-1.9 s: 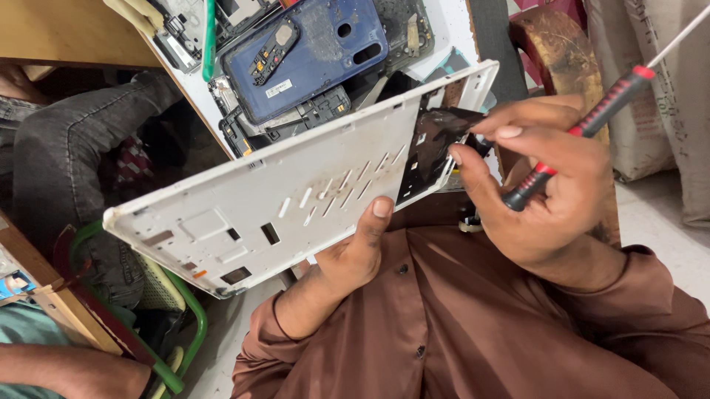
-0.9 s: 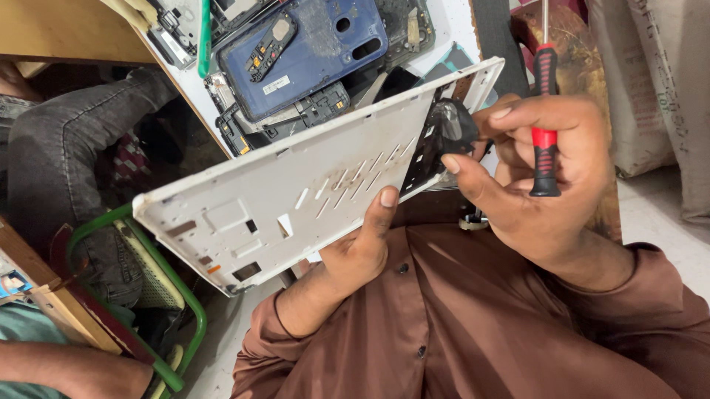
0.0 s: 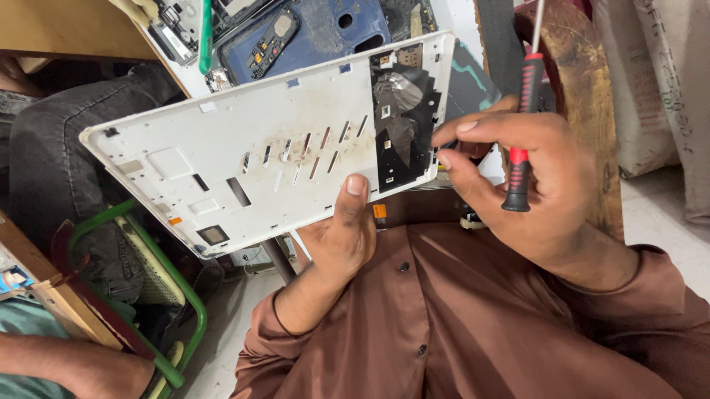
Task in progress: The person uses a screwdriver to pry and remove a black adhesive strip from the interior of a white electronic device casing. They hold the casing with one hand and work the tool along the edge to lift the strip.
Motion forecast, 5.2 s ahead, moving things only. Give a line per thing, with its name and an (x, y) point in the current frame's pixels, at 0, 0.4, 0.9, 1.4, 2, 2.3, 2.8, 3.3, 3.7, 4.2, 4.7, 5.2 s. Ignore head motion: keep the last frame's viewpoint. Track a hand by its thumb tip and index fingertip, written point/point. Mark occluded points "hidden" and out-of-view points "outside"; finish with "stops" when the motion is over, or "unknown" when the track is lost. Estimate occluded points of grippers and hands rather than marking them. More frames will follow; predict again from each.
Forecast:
white tablet casing: (277, 150) (277, 159) (289, 174) (295, 160) (270, 151) (286, 158) (302, 158) (295, 131) (315, 128) (326, 132) (322, 127) (323, 126)
red and black screwdriver: (528, 100) (515, 110) (510, 97) (504, 100) (496, 101) (501, 111) (486, 109) (497, 100) (471, 189) (461, 195) (452, 198) (452, 206)
black adhesive strip: (402, 122) (403, 119) (418, 123) (423, 114) (393, 107) (407, 112) (420, 109) (402, 112) (410, 150) (407, 171) (406, 176) (406, 177)
left hand: (355, 183)/(329, 154) (360, 183)/(343, 157) (373, 184)/(367, 172) (377, 178)/(377, 171) (357, 177)/(329, 151) (369, 178)/(359, 158) (380, 179)/(374, 157) (359, 170)/(347, 151) (356, 174)/(355, 159) (357, 179)/(362, 161) stops
right hand: (442, 149)/(473, 127) (416, 159)/(453, 138) (429, 156)/(463, 134) (439, 160)/(475, 139) (419, 166)/(452, 141) (421, 167)/(455, 150) (426, 165)/(458, 144) (431, 160)/(457, 142) (411, 222)/(412, 230) (409, 245)/(410, 233) (401, 242)/(402, 234) (393, 245)/(399, 240)

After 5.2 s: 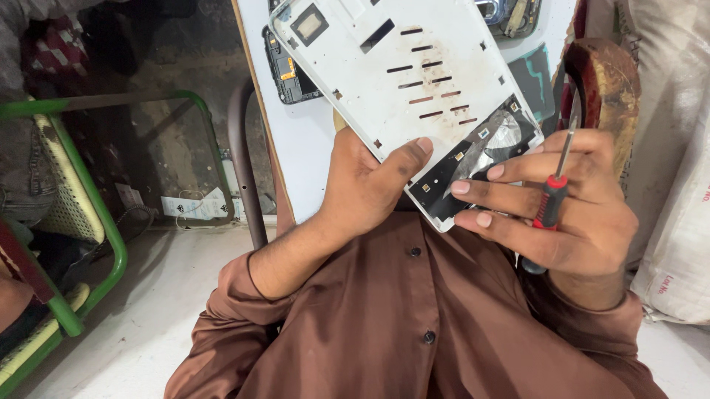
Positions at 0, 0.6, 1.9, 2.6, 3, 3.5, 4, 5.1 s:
white tablet casing: (405, 75) (416, 80) (424, 84) (408, 77) (399, 76) (401, 75) (395, 76) (396, 79)
red and black screwdriver: (552, 196) (516, 209) (574, 168) (550, 176) (560, 184) (528, 194) (536, 190) (587, 166)
black adhesive strip: (475, 158) (480, 154) (504, 147) (496, 136) (498, 133) (497, 131) stops
left hand: (420, 147)/(435, 126) (435, 151)/(446, 135) (442, 160)/(458, 145) (434, 154)/(442, 136) (432, 154)/(439, 148) (431, 156)/(439, 141) (429, 156)/(436, 145) (431, 157)/(435, 147)
right hand: (457, 221)/(481, 217) (456, 224)/(460, 225) (455, 196)/(508, 191) (453, 215)/(481, 207) (454, 208)/(480, 208) (450, 222)/(466, 218) (445, 212)/(461, 207) (467, 195)/(509, 193)

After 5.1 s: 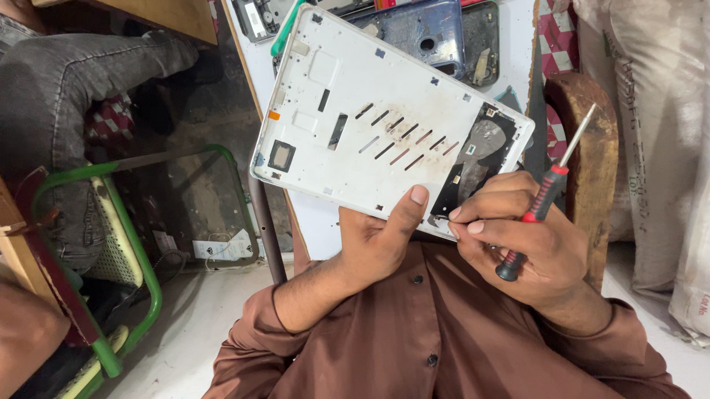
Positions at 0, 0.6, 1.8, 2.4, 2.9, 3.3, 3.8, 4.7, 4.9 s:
white tablet casing: (383, 127) (365, 124) (370, 123) (369, 123) (373, 126) (379, 125) (367, 119) (362, 122) (362, 123)
red and black screwdriver: (547, 193) (528, 198) (521, 205) (515, 201) (511, 192) (604, 157) (606, 170) (569, 186) (568, 190)
black adhesive strip: (475, 161) (452, 164) (459, 168) (460, 166) (464, 160) (465, 175) (460, 158) (453, 169) (451, 176)
left hand: (418, 190)/(423, 181) (398, 184)/(397, 163) (400, 185)/(405, 177) (401, 185)/(406, 182) (405, 187)/(410, 170) (409, 187)/(414, 174) (394, 182)/(390, 155) (369, 183)/(368, 149) (369, 182)/(366, 147)
right hand: (451, 223)/(481, 219) (442, 258)/(468, 224) (440, 253)/(458, 232) (444, 245)/(453, 229) (439, 225)/(452, 219) (496, 186)/(520, 182) (656, 238)/(585, 165) (699, 258)/(569, 176) outside/(562, 185)

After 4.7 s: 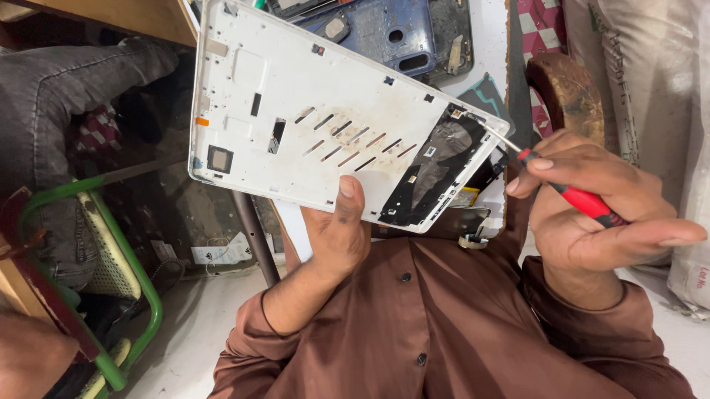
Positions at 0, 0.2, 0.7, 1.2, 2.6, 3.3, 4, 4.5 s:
white tablet casing: (338, 124) (338, 125) (336, 124) (344, 125) (354, 168) (367, 162) (355, 162) (352, 172)
red and black screwdriver: (549, 177) (549, 181) (560, 178) (562, 188) (546, 194) (552, 189) (543, 204) (547, 199)
black adhesive strip: (434, 165) (433, 173) (429, 174) (439, 181) (455, 178) (462, 180) (451, 182) (456, 182)
left hand: (349, 185)/(348, 150) (349, 184)/(346, 149) (345, 183)/(340, 146) (354, 183)/(350, 146) (394, 207)/(400, 182) (395, 210)/(406, 188) (383, 211)/(396, 169) (390, 216)/(404, 194)
right hand: (683, 246)/(550, 166) (698, 239)/(544, 176) outside/(546, 183) (635, 198)/(539, 179) (555, 204)/(531, 172) (559, 228)/(554, 159) (512, 195)/(545, 176) (519, 195)/(547, 172)

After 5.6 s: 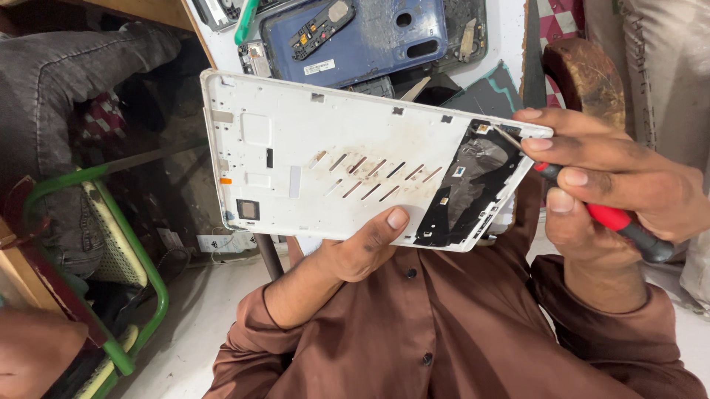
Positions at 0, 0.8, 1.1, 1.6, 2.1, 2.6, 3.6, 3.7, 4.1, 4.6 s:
red and black screwdriver: (582, 197) (600, 195) (600, 195) (602, 191) (598, 191) (598, 190) (606, 187) (605, 190) (605, 196) (598, 193)
left hand: (399, 213)/(421, 193) (401, 214)/(420, 188) (404, 215)/(422, 197) (406, 218)/(421, 199) (406, 217)/(422, 201) (407, 214)/(423, 196) (408, 211)/(421, 195) (407, 213)/(419, 196) (405, 211)/(421, 195) (401, 206)/(417, 179)
right hand: (556, 186)/(567, 164) (584, 193)/(596, 170) (584, 186)/(600, 160) (580, 182)/(582, 146) (572, 184)/(570, 153) (564, 185)/(572, 160) (576, 183)/(590, 156) (571, 180)/(583, 158) (565, 184)/(581, 163) (568, 181)/(581, 167)

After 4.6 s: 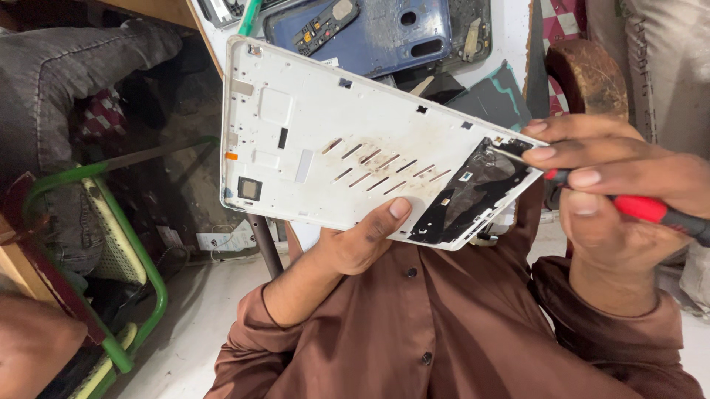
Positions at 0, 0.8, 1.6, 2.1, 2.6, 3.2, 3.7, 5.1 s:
red and black screwdriver: (601, 194) (599, 197) (598, 186) (610, 187) (605, 187) (586, 194) (610, 192) (609, 166)
black adhesive strip: (468, 193) (467, 196) (463, 196) (472, 199) (467, 199) (461, 195) (461, 196) (449, 208)
left hand: (403, 206)/(419, 179) (402, 209)/(419, 178) (402, 201)/(412, 164) (407, 207)/(424, 181) (406, 209)/(423, 191) (401, 203)/(414, 174) (398, 203)/(408, 164) (408, 207)/(418, 184)
right hand: (571, 182)/(584, 168) (571, 179)/(582, 163) (562, 173)/(575, 164) (578, 185)/(567, 152) (574, 166)/(585, 144) (552, 178)/(555, 168) (592, 199)/(587, 170) (466, 182)/(501, 168)

